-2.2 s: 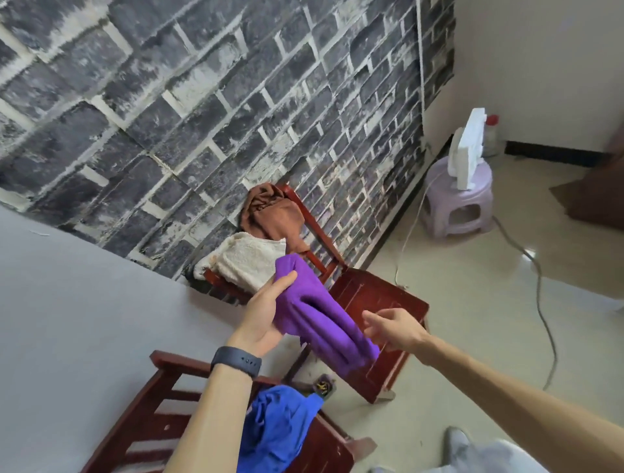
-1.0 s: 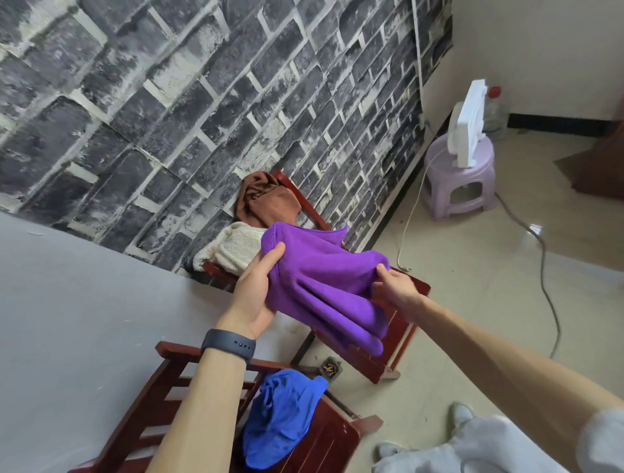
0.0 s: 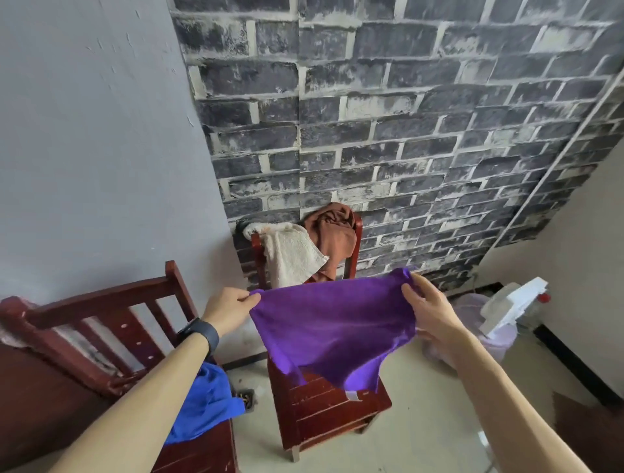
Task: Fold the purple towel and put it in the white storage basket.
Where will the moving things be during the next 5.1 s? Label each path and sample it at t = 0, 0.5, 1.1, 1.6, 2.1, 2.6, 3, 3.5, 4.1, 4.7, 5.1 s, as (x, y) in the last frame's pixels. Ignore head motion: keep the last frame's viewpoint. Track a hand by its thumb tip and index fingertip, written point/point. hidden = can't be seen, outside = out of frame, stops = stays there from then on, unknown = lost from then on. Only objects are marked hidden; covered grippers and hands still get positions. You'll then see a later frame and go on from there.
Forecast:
purple towel: (336, 327) (327, 351) (318, 341) (324, 414) (314, 379) (319, 361) (321, 370) (322, 368) (323, 367) (322, 367) (325, 372)
left hand: (258, 294)/(248, 315) (224, 311)/(236, 302) (239, 329)/(245, 312) (240, 419)/(239, 410) (264, 355)/(259, 357) (282, 330)/(280, 330) (277, 406)/(268, 407) (274, 414)/(271, 418) (275, 409)/(273, 413) (278, 416)/(274, 415) (266, 383)/(264, 378)
right hand: (402, 289)/(397, 280) (398, 302)/(392, 292) (397, 337)/(389, 320) (404, 421)/(400, 414) (373, 353)/(370, 353) (360, 330)/(366, 323) (366, 415)/(375, 418) (367, 424)/(368, 426) (371, 416)/(372, 418) (370, 417)/(373, 419) (385, 389)/(386, 393)

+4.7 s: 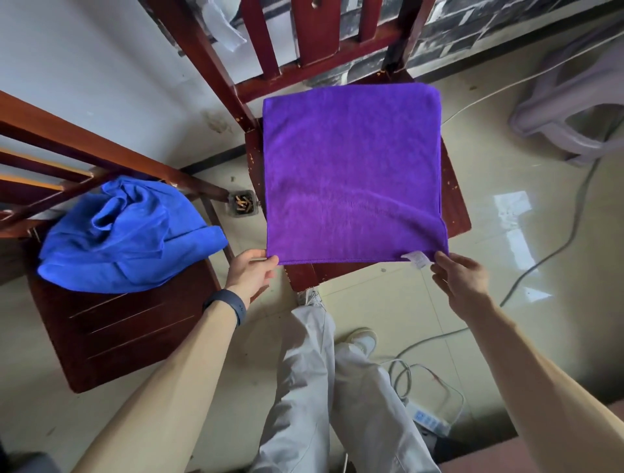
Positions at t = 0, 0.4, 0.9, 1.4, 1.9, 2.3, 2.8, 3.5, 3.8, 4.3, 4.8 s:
purple towel: (353, 176) (375, 234) (448, 472) (381, 304) (374, 45) (360, 166) (346, 238) (339, 221) (338, 217) stops
left hand: (277, 258)/(271, 255) (217, 264)/(208, 255) (127, 370)/(129, 330) (100, 244)/(129, 238) (57, 12)/(92, 12) (196, 242)/(214, 237) (258, 280)/(255, 277) (256, 180)/(256, 184) (255, 170)/(256, 175) (256, 170)/(255, 170) (307, 209)/(293, 179)
right hand: (435, 253)/(440, 257) (546, 271)/(549, 284) outside outside outside (546, 235)/(542, 222) (455, 281)/(454, 277) (429, 185)/(426, 183) (425, 180)/(424, 178) (425, 181)/(428, 183) (373, 209)/(383, 190)

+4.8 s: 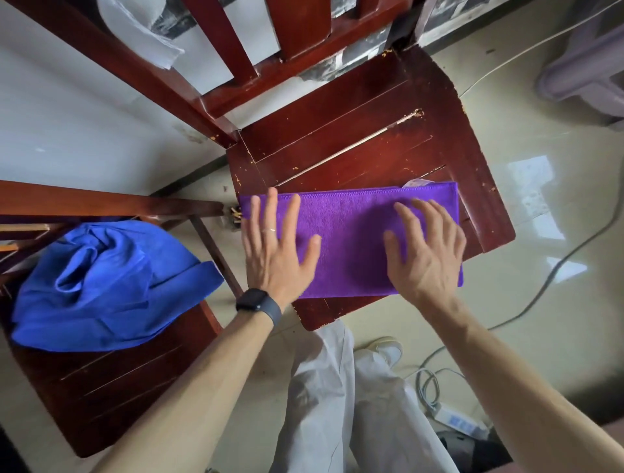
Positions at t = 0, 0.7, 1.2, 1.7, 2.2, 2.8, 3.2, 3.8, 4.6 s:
purple towel: (351, 242) (366, 210) (367, 203) (370, 231) (375, 298) (372, 232) (369, 224) stops
left hand: (312, 237)/(290, 202) (366, 179)/(406, 150) (330, 297)/(321, 296) (324, 325)/(310, 322) (328, 412)/(325, 380) (319, 184)/(319, 197) (321, 167)/(316, 182) (329, 175)/(310, 165) (345, 222)/(336, 179)
right hand: (392, 231)/(402, 205) (397, 295)/(416, 268) (414, 290)/(418, 287) (417, 319)/(428, 317) (430, 418)/(420, 387) (433, 198)/(433, 211) (433, 180)/(429, 189) (429, 186)/(450, 183) (392, 220)/(430, 192)

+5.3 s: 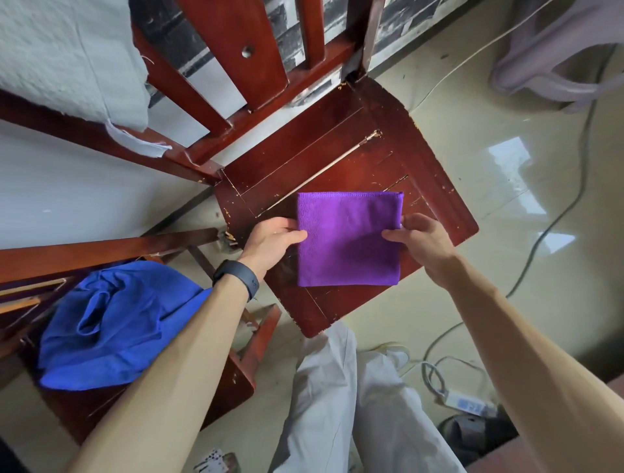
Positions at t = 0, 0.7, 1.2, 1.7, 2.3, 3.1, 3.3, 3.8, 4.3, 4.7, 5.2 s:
purple towel: (349, 239) outside hidden hidden hidden hidden outside outside outside outside outside
left hand: (305, 235)/(303, 226) (541, 272)/(567, 196) unknown
right hand: (382, 235)/(389, 229) outside unknown

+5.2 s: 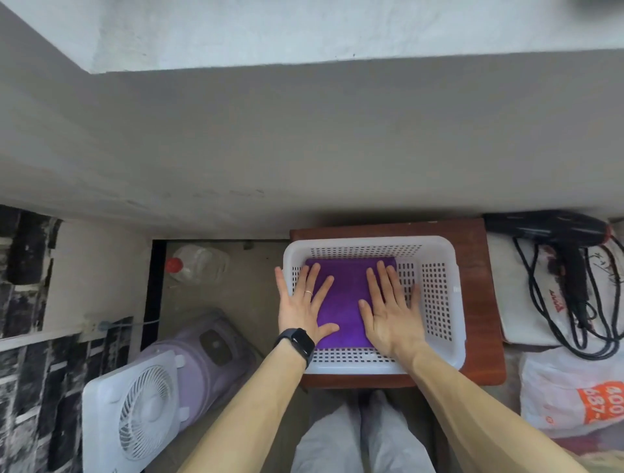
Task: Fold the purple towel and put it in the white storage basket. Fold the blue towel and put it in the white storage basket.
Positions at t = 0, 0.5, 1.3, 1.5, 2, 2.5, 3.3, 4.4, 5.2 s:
left hand: (342, 319)/(330, 271) (322, 323)/(315, 284) unknown
right hand: (365, 301)/(373, 271) (374, 311)/(373, 280) unknown

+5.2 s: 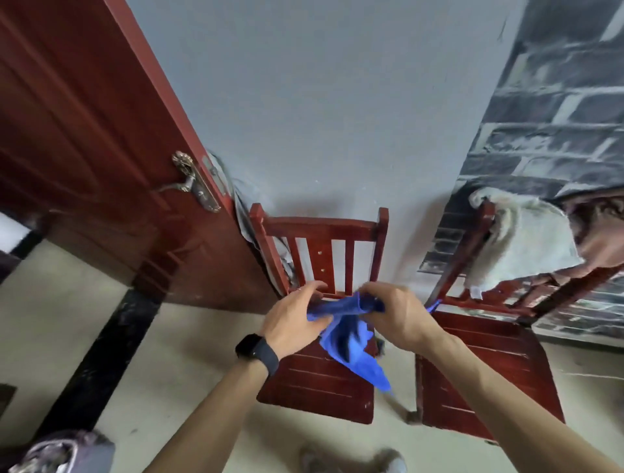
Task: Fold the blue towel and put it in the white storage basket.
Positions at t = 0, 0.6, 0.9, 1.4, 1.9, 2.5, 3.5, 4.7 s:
blue towel: (348, 335) (348, 302) (353, 295) (351, 267) (340, 286) (379, 325) (405, 313) (382, 308)
left hand: (329, 313)/(328, 290) (324, 266)/(335, 270) (349, 221)/(360, 214) (331, 173)/(340, 180) (322, 155)/(335, 162) (365, 297)/(374, 297) (367, 278)/(372, 289) (304, 290)/(306, 292)
right hand: (370, 314)/(360, 307) (408, 269)/(403, 267) (401, 255)/(422, 222) (369, 309)/(390, 320) (355, 327)/(346, 329) (399, 324)/(395, 333) (450, 282)/(454, 274) (454, 255)/(455, 246)

